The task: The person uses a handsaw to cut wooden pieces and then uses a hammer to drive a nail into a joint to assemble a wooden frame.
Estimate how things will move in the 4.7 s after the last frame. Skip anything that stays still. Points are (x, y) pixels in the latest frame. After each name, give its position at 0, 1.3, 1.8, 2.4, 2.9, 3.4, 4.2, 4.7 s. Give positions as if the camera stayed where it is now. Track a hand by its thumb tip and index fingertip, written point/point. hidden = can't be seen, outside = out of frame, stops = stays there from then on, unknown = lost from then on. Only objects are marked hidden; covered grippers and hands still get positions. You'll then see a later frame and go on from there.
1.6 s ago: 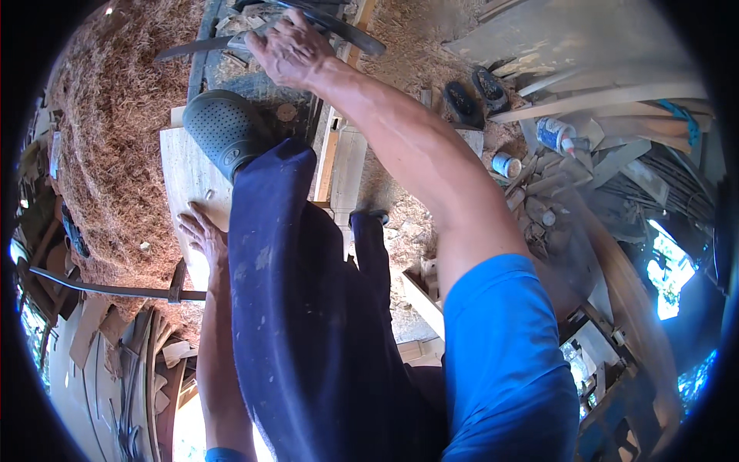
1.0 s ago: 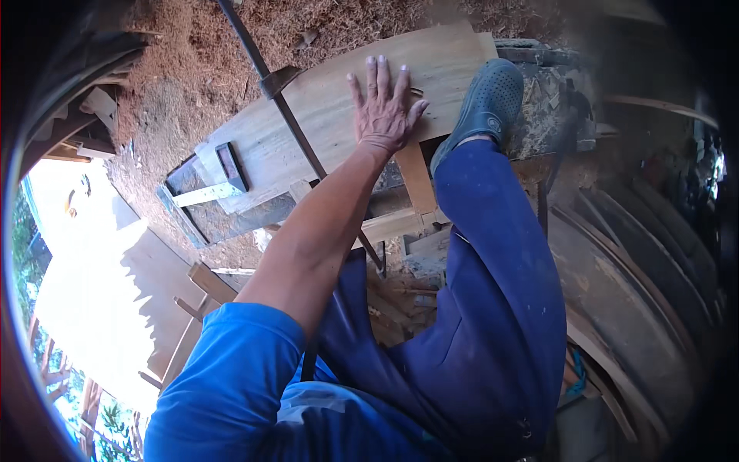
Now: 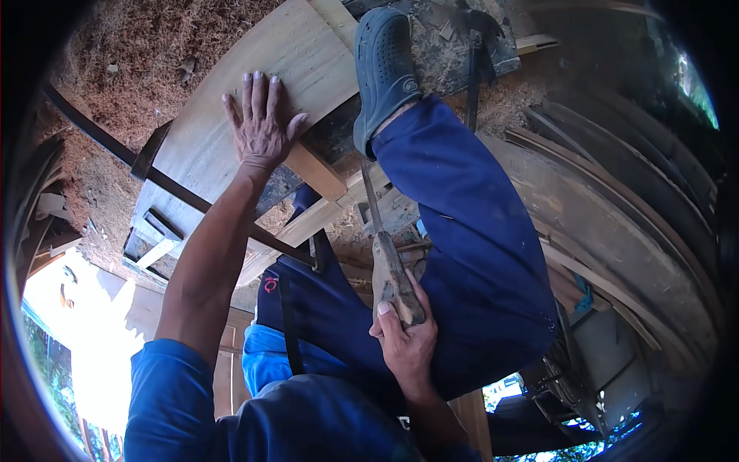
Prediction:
handsaw with wooden handle: (385, 252) (363, 230) (363, 229) (356, 202) (365, 227) (359, 197) (361, 229) (355, 197)
left hand: (304, 114)/(275, 77) (325, 133)/(302, 82) unknown
right hand: (383, 305)/(402, 275) (361, 268)/(374, 236) (370, 275)/(374, 255) (357, 242)/(367, 218) (365, 259)/(375, 233) (352, 240)/(359, 213) (360, 261)/(365, 233) (354, 226)/(354, 232)

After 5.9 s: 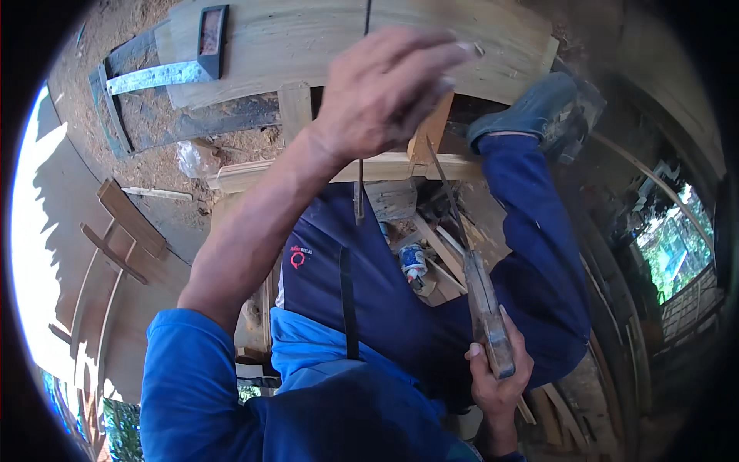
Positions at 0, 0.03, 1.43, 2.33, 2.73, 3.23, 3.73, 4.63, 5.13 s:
handsaw with wooden handle: (475, 271) (466, 271) (417, 207) (406, 184) (407, 191) (408, 188) (401, 177) (408, 200) (408, 205)
left hand: (425, 75)/(434, 41) (373, 58)/(376, 27) (312, 144)/(270, 126) (310, 145)/(268, 128) (307, 145)/(265, 128) (309, 144)/(267, 126) stops
right hand: (471, 345)/(494, 309) (471, 345)/(493, 307) (441, 271)/(450, 219) (432, 240)/(432, 194) (437, 253)/(436, 199) (430, 242)/(432, 198) (427, 228)/(429, 187) (428, 252)/(434, 206) (435, 260)/(440, 209)

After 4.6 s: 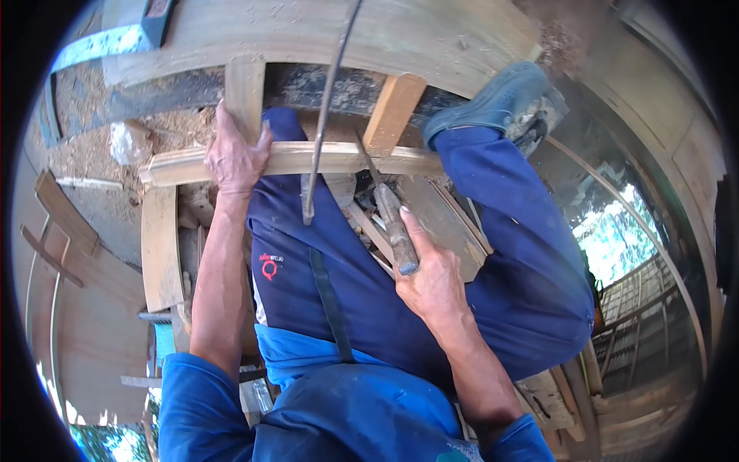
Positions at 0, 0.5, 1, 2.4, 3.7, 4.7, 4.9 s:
handsaw with wooden handle: (387, 202) (383, 209) (378, 190) (612, 192) (535, 103) stops
claw hammer with black handle: (532, 136) (532, 136) (532, 136) (532, 136) (521, 176) (414, 221) (382, 234)
left hand: (266, 125)/(222, 101) (270, 124)/(227, 97) (264, 124)/(221, 99) (265, 89)/(223, 55) outside (462, 5)/outside outside
right hand: (397, 257)/(408, 208) (407, 266)/(415, 212) (395, 241)/(401, 192) (568, 211)/(607, 197) (503, 175)/(496, 175) (406, 228)/(399, 224) (399, 240)/(392, 236)

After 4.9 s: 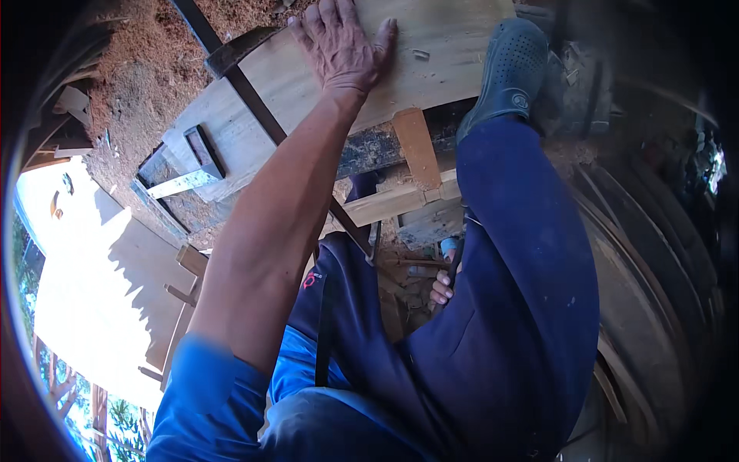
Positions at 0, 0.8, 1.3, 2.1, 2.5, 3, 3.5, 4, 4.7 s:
claw hammer with black handle: (455, 263) (479, 263) (493, 263) outside outside outside outside (401, 56) (404, 47)
left hand: (386, 24)/outside (417, 168)/(408, 174) (430, 186)/(416, 180) (267, 40)/(317, 73) (256, 51)/(313, 86) (272, 40)/(325, 73) (286, 182)/(296, 179) (321, 214)/(339, 193) (354, 190)/(362, 180)
right hand: (481, 264)/(475, 261) (496, 291)/(490, 284) (528, 279)/(522, 268) outside outside outside outside (440, 46)/(419, 22) (492, 24)/(494, 7)

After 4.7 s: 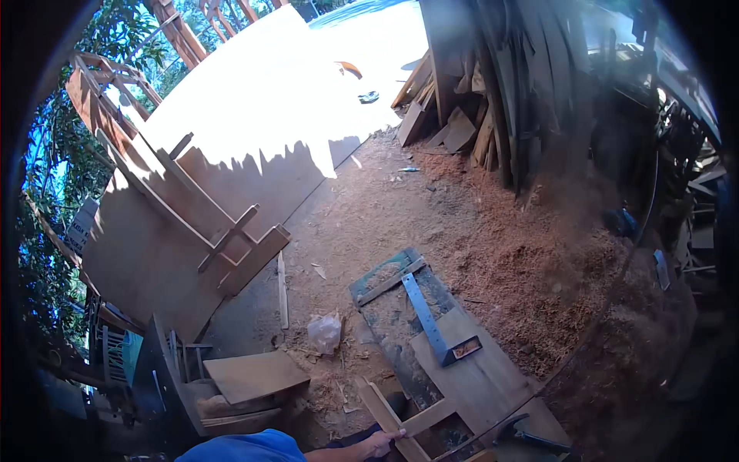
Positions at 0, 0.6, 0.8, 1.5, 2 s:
left hand: (404, 432)/(405, 432) (400, 451)/(392, 448) outside outside outside
right hand: (546, 455)/(556, 450) outside outside outside outside

